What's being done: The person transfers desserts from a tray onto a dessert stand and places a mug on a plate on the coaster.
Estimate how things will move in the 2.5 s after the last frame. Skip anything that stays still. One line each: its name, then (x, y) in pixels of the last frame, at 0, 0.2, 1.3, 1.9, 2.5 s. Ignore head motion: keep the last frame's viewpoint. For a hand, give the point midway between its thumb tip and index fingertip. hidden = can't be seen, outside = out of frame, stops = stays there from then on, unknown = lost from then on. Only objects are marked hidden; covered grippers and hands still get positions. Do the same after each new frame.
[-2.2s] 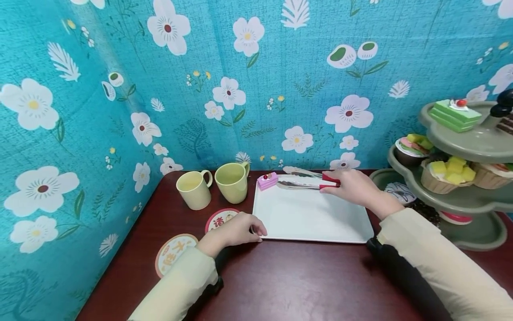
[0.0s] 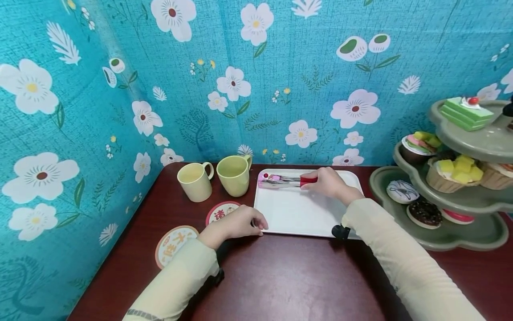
pink cake slice: (269, 180) (269, 179) (309, 185) (318, 192) (326, 192)
red-handled metal tongs: (297, 181) (299, 180) (342, 188) (356, 198) (368, 201)
right hand: (306, 182) (308, 181) (354, 191) (369, 202) (383, 204)

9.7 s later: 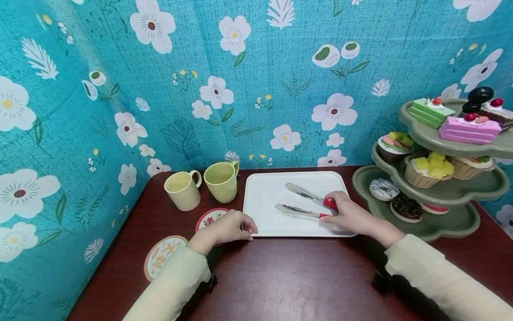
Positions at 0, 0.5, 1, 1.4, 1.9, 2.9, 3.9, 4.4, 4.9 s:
red-handled metal tongs: (320, 207) (319, 208) (315, 208) (308, 209) stops
red-rimmed round coaster: (212, 218) (212, 218) (212, 218) (212, 218) (212, 218) (216, 227) (215, 226) (216, 232) (221, 243)
left hand: (258, 237) (258, 237) (258, 237) (258, 237) (258, 238) (217, 218) (214, 216) (215, 222) (218, 234)
right hand: (327, 211) (330, 213) (328, 211) (320, 213) (320, 215) (294, 212) (237, 250) (244, 254) (252, 260)

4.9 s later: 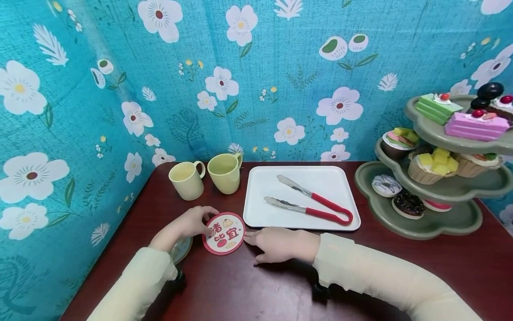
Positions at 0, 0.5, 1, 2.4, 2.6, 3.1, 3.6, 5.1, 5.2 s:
red-rimmed round coaster: (224, 233) (234, 243) (246, 252) (294, 260) (300, 261) (312, 263) (328, 268) (368, 273) (372, 273)
left hand: (220, 225) (227, 238) (234, 252) (282, 258) (289, 258) (300, 262) (315, 267) (307, 246) (304, 243)
right hand: (253, 251) (268, 252) (272, 250) (314, 253) (319, 253) (331, 255) (346, 255) (384, 258) (388, 259)

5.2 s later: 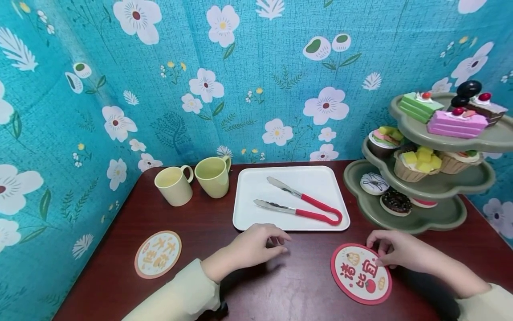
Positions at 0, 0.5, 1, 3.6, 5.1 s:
red-rimmed round coaster: (362, 273) (380, 273) (399, 274) hidden (468, 275)
left hand: (293, 246) (276, 234) (261, 223) (210, 177) (215, 172)
right hand: (377, 257) (397, 257) (416, 259) unknown

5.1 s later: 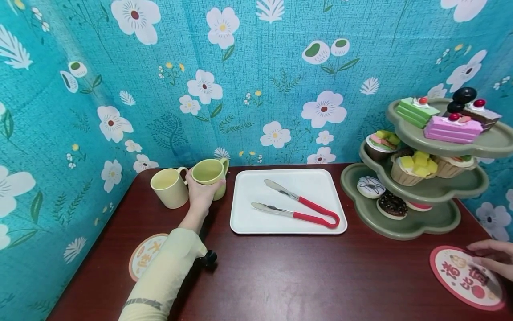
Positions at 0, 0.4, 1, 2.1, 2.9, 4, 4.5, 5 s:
green mug: (208, 179) (208, 179) (208, 180) (213, 188) (221, 198) (241, 218) (255, 228) (268, 231)
left hand: (212, 173) (212, 173) (211, 174) (216, 182) (225, 195) (246, 215) (259, 225) (274, 228)

